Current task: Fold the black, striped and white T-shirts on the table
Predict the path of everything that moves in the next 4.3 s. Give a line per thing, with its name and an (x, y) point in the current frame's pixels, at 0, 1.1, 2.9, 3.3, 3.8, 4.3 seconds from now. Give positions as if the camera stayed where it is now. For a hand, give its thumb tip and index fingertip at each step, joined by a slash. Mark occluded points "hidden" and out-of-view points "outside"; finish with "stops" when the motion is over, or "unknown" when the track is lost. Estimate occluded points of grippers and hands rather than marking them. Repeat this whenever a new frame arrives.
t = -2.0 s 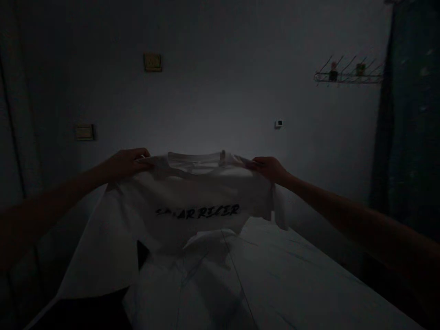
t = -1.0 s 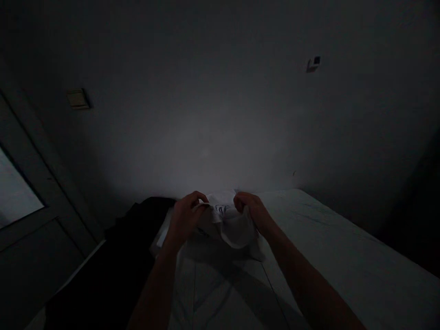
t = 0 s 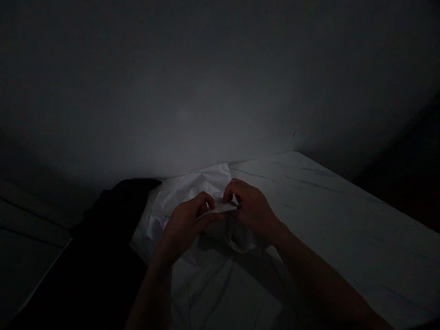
white T-shirt with black lettering: (199, 209) (194, 207) hidden (222, 272) (223, 247) (220, 236)
left hand: (219, 212)/(211, 211) (132, 184)/(122, 191) unknown
right hand: (228, 206)/(227, 204) (250, 183)/(251, 189) unknown

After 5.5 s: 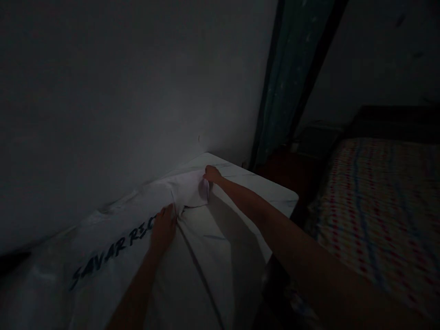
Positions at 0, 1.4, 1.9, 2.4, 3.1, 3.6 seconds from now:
white T-shirt with black lettering: (127, 280) (133, 311) (136, 291) (140, 272) (146, 264) (139, 290)
left hand: (174, 215)/(174, 204) (49, 286)/(40, 284) unknown
right hand: (201, 178)/(204, 175) (82, 263)/(81, 252) (78, 270)/(81, 253) (170, 195)/(169, 189) (205, 170)/(204, 167) (197, 183)/(197, 178)

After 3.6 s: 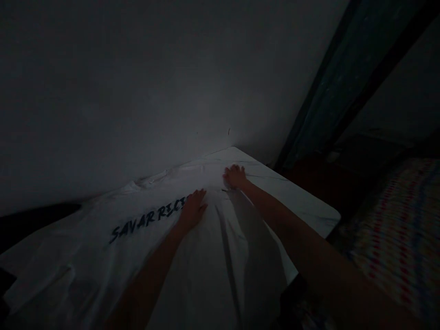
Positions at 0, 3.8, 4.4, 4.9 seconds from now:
white T-shirt with black lettering: (162, 261) (174, 257) stops
left hand: (202, 203)/(204, 192) outside/(94, 320) (105, 253)/(99, 241) (118, 207)/(120, 199)
right hand: (222, 175)/(222, 170) (242, 260)/(229, 250) (195, 203)/(192, 193) (190, 177)/(189, 170)

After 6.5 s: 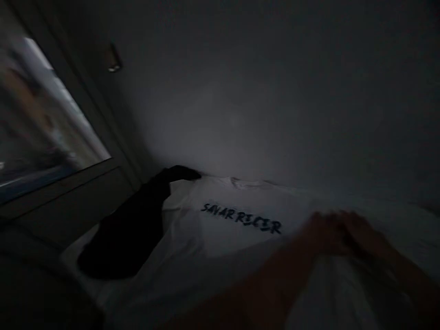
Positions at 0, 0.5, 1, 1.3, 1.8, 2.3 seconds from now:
white T-shirt with black lettering: (230, 261) (230, 261) (237, 249) (236, 250) (228, 252) (229, 248)
left hand: (355, 246)/(352, 227) (247, 194)/(253, 188) (173, 186)/(172, 187) (169, 183)/(172, 181) (183, 188)/(188, 183) (212, 188)/(211, 181)

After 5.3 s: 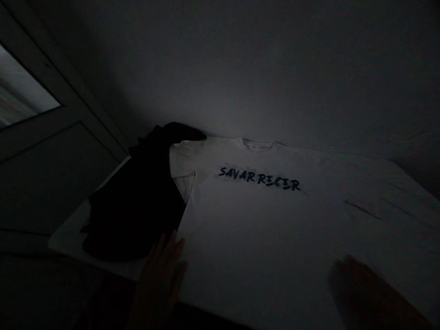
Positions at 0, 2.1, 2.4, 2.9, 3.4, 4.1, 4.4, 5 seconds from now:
white T-shirt with black lettering: (258, 229) (256, 213) (257, 209) (256, 212) (256, 209) (255, 210) (260, 215) (260, 215)
left hand: (180, 265)/(185, 240) (221, 143)/(222, 139) (227, 140)/(225, 140) (231, 144)/(232, 144) (231, 145)/(229, 143) (227, 142)/(229, 136) (226, 151)/(229, 146) (236, 162)/(237, 153)
right hand: (342, 286)/(334, 255) (244, 151)/(254, 146) (238, 155)/(249, 146) (254, 163)/(251, 152) (256, 168)/(255, 162) (256, 157)/(254, 149) (230, 154)/(230, 147) (241, 173)/(245, 160)

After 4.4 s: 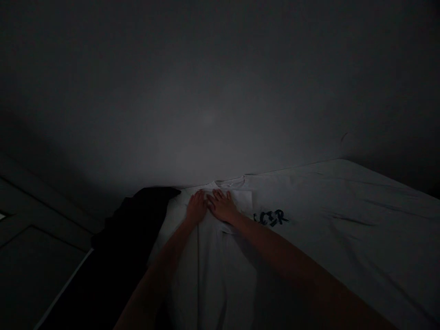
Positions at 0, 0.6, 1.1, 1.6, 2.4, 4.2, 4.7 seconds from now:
white T-shirt with black lettering: (261, 257) (261, 257) (261, 257) (294, 295) outside (282, 283) (272, 281)
left hand: (205, 201)/(207, 194) (217, 210)/(216, 199) (227, 294)/(223, 262) outside outside/(230, 300) unknown
right hand: (208, 204)/(207, 195) (225, 223)/(225, 205) (229, 282)/(218, 262) outside outside (342, 243)/(337, 236) (284, 243)/(283, 238)

